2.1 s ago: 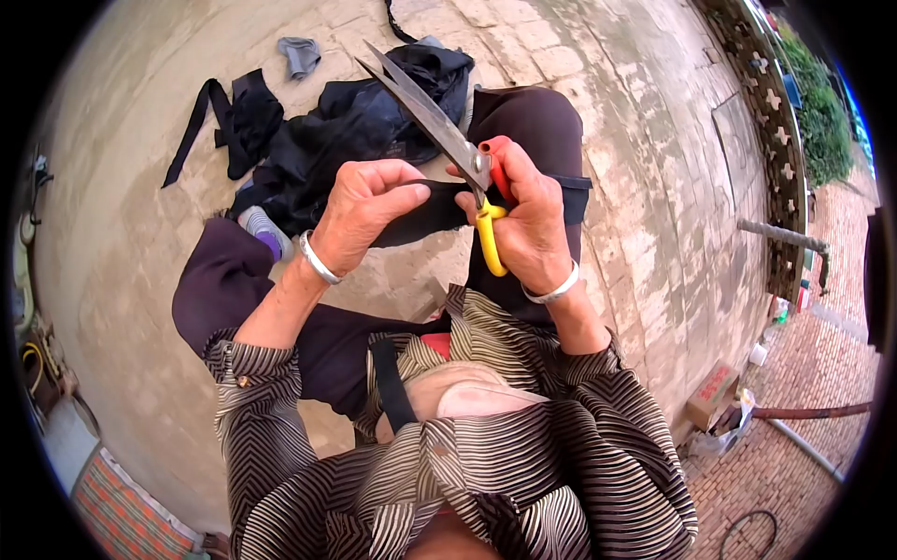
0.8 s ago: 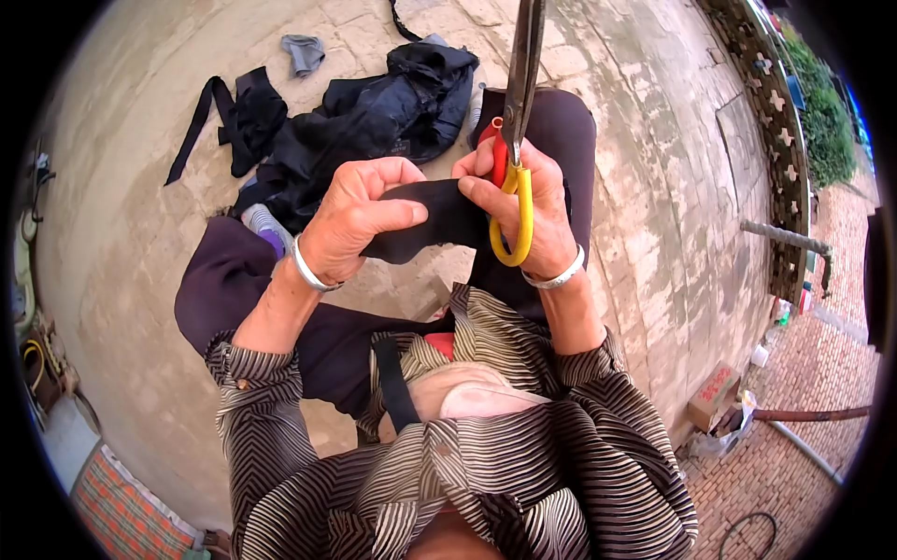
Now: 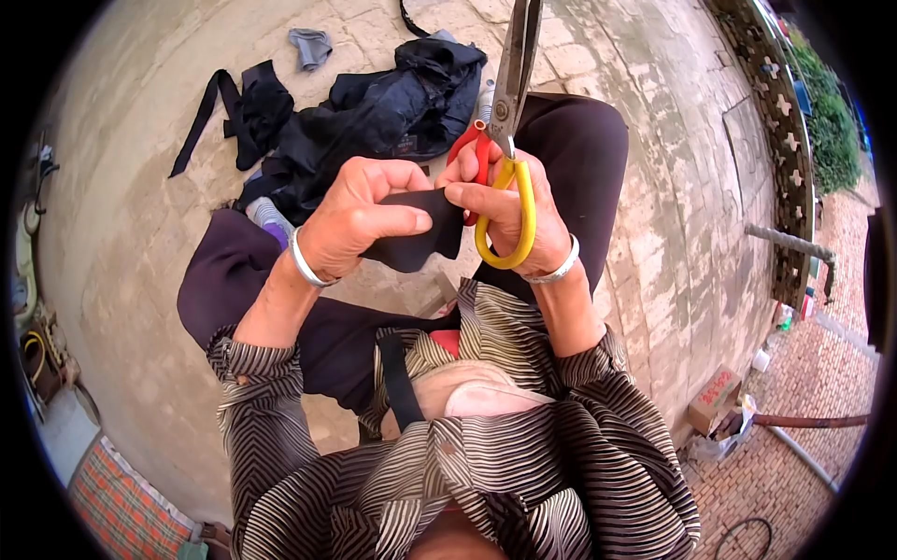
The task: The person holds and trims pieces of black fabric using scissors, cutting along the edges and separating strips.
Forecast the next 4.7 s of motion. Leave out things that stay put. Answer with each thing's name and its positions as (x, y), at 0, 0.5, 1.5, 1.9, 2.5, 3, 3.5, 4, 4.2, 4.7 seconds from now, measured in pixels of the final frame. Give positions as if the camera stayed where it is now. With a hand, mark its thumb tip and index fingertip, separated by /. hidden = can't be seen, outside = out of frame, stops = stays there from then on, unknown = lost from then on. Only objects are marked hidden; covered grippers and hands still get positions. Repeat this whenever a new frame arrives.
scissors with red and yellow handles: (503, 129) (504, 135) (429, 143) (489, 121) (530, 111) (471, 125) (436, 152) (427, 162) stops
wide black fabric strip: (426, 235) (400, 187) (405, 208) (414, 212) (414, 200) (429, 219) (422, 227) (417, 231) stops
left hand: (428, 221)/(429, 213) (402, 167)/(403, 176) (418, 183)/(413, 182) (407, 186)/(395, 189) (411, 176)/(412, 174) (424, 207)/(423, 202) (420, 205)/(426, 195) (427, 203)/(435, 191) stops
right hand: (454, 192)/(475, 181) (447, 167)/(466, 148) (424, 183)/(444, 140) (475, 152)/(496, 129) (516, 145)/(543, 141) (468, 161)/(476, 129) (439, 194)/(458, 172) (436, 198)/(452, 164) (434, 196)/(460, 171) (430, 196)/(445, 165)

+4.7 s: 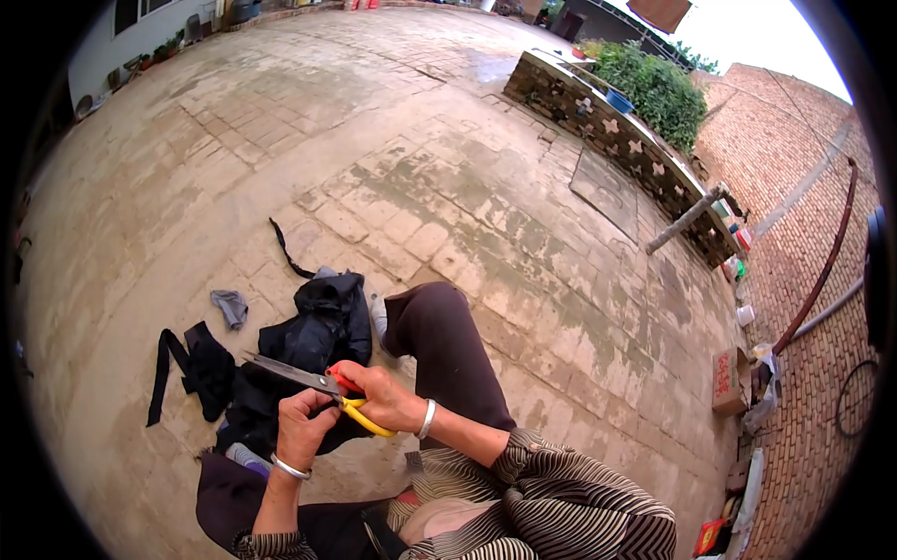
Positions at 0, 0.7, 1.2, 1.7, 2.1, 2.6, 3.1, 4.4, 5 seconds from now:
scissors with red and yellow handles: (327, 385) (328, 381) (325, 386) (336, 370) (348, 349) (353, 353) (344, 367) (343, 368) (367, 329)
wide black fabric strip: (341, 430) (342, 430) (342, 428) (345, 425) (333, 417) (326, 409) (326, 415) (326, 412) (319, 415)
left hand: (338, 410)/(340, 400) (342, 412)/(339, 403) (339, 408)/(342, 395) (336, 411)/(337, 410) (317, 406)/(325, 406) (320, 398)/(325, 400) (319, 400)/(325, 397) (315, 393)/(320, 394) (308, 392)/(317, 392)
right hand: (339, 404)/(338, 383) (339, 400)/(343, 381) (339, 404)/(341, 385) (343, 399)/(343, 382) (344, 392)/(342, 379) (352, 375)/(348, 356) (336, 398)/(332, 373) (335, 389)/(338, 376) (365, 353)/(362, 339)

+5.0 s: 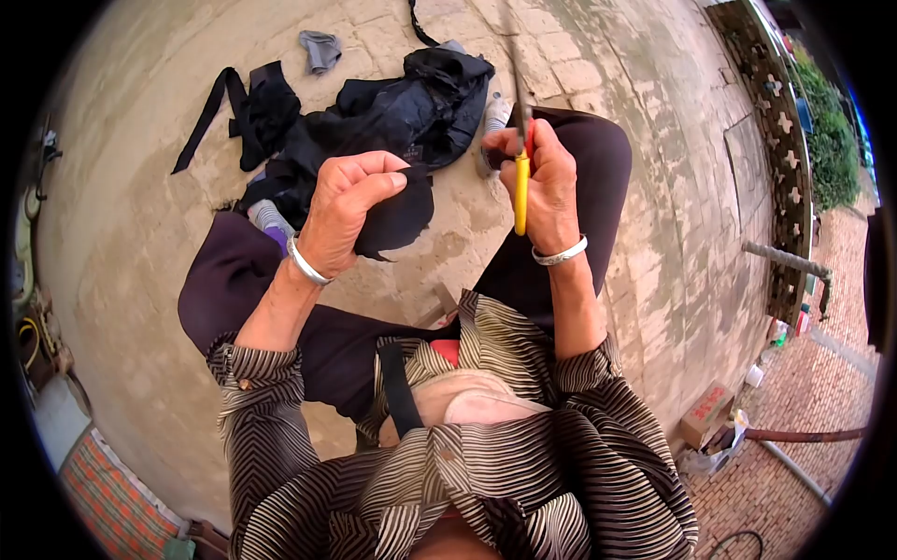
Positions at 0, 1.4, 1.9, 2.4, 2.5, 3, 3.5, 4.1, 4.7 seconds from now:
scissors with red and yellow handles: (524, 129) (465, 162) (420, 176) (489, 150) (471, 156) (408, 179) (478, 136) (469, 152) (505, 166)
wide black fabric strip: (401, 216) (409, 218) (407, 234) (414, 215) (414, 217) (406, 242) (415, 217) (410, 225) (386, 164)
left hand: (400, 177)/(414, 181) (405, 189)/(413, 188) (419, 182)/(425, 184) (412, 185)/(413, 188) (415, 186)/(416, 189) (418, 193)/(418, 182) (413, 188)/(408, 192) (420, 200)/(426, 196) (399, 206)/(399, 206)
right hand: (502, 157)/(511, 138) (433, 196)/(454, 175) (444, 189)/(443, 165) (458, 177)/(474, 151) (442, 188)/(457, 149) (435, 179)/(435, 160) (466, 165)/(480, 140) (444, 198)/(449, 176) (458, 189)/(477, 173)

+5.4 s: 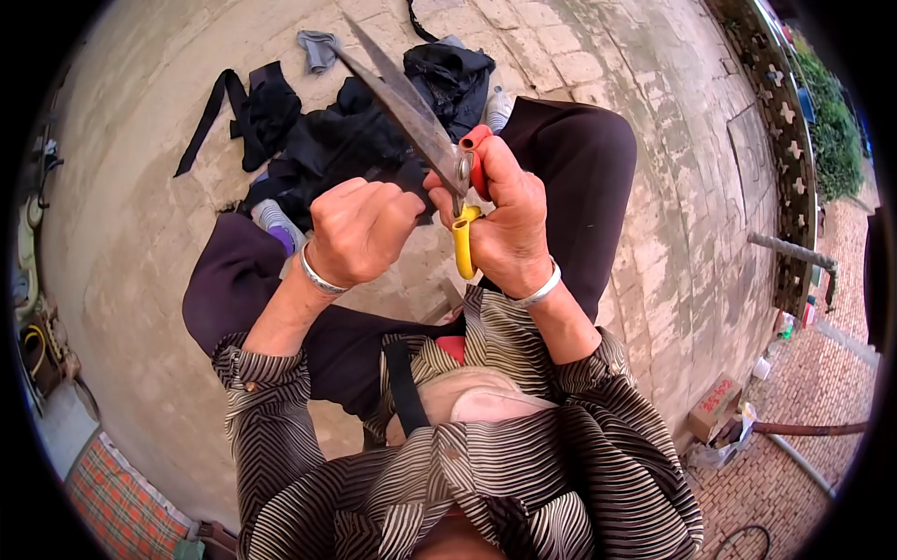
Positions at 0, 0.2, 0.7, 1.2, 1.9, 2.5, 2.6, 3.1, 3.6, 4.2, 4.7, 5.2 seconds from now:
scissors with red and yellow handles: (454, 165) (437, 169) (501, 132) (506, 116) (532, 115) (516, 120) (485, 126) (501, 131) (539, 116) (576, 102) (582, 107) (596, 106)
wide black fabric strip: (381, 154) (375, 158) (406, 178) (424, 191) (432, 178) (431, 224) (439, 235) (435, 229) (432, 211) (412, 198) (398, 191) (426, 185)
left hand: (410, 207)/(407, 202) (412, 211)/(409, 202) (399, 201)/(398, 197) (410, 190)/(384, 171) (407, 159)/(428, 175) (422, 190)/(423, 203) (434, 209)/(428, 226) (409, 208)/(421, 218) (376, 204)/(378, 212) (336, 198)/(341, 193) (305, 192)/(310, 184) (358, 172)/(365, 170)
right hand: (433, 196)/(455, 162) (442, 195)/(449, 154) (483, 162)/(490, 139) (448, 186)/(470, 168) (457, 179)/(478, 162) (473, 160)/(486, 150) (452, 177)/(468, 169) (462, 192)/(469, 176) (493, 178)/(504, 161) (522, 164)/(533, 148) (529, 158)/(540, 147) (541, 153)/(550, 146)

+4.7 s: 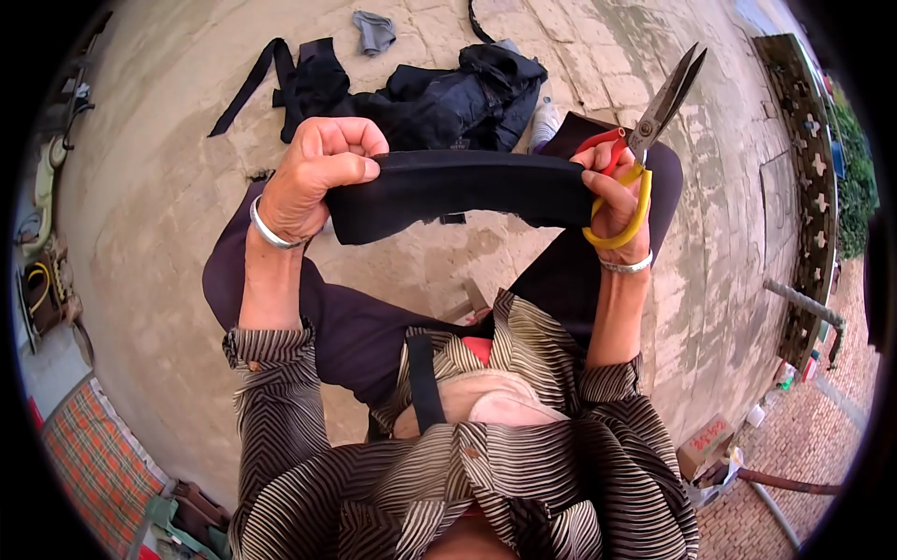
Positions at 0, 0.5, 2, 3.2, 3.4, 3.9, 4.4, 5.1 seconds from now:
scissors with red and yellow handles: (643, 136) (656, 137) (503, 140) (534, 172) (702, 186) (712, 196) (705, 192) (698, 194)
wide black fabric strip: (460, 186) (485, 185) (446, 208) (494, 198) (584, 212) (625, 200) (617, 195) (609, 190)
left hand: (368, 171)/(372, 164) (419, 160)/(425, 160) (451, 174)/(454, 177) (508, 136)/(540, 155) (577, 124)/(583, 135) (591, 213)/(596, 179) (589, 170)/(584, 176) (575, 161)/(571, 171)
right hand: (586, 176)/(598, 167) (597, 173)/(608, 168) (497, 166)/(511, 143) (515, 210)/(542, 171) (634, 204)/(661, 194) (668, 193)/(680, 189) (660, 189)/(674, 188) (680, 198)/(695, 208)

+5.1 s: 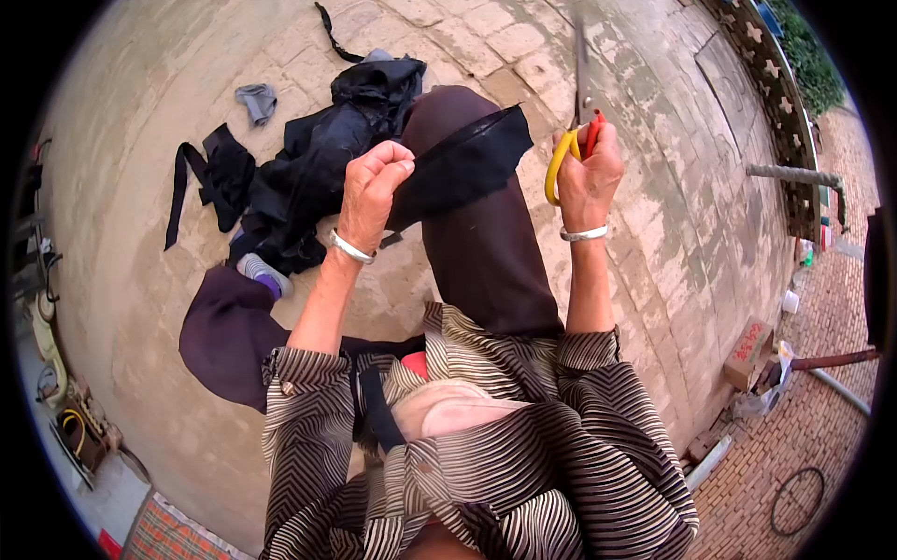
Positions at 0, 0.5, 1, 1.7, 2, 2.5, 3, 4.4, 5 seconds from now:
scissors with red and yellow handles: (580, 118) (548, 89) (532, 83) (514, 88) (550, 94) (563, 91) (520, 97) (527, 94) (501, 93)
wide black fabric strip: (460, 168) (460, 165) (458, 164) (453, 167) (471, 164) (450, 171) (447, 169) (401, 207) (353, 241)
left hand: (406, 161)/(411, 171) (429, 158)/(427, 165) (420, 162)/(416, 162) (438, 143)/(403, 106) (426, 178)/(414, 163) (397, 172)/(398, 177) (407, 172)/(413, 162) (314, 248)/(321, 247) (262, 303)/(272, 302)
right hand: (560, 133)/(583, 135) (495, 114)/(522, 115) (493, 103)/(507, 111) (476, 103)/(498, 108) (515, 113)/(516, 107) (523, 120)/(533, 113) (495, 122)/(516, 96) (500, 115)/(520, 89) (479, 114)/(495, 94)

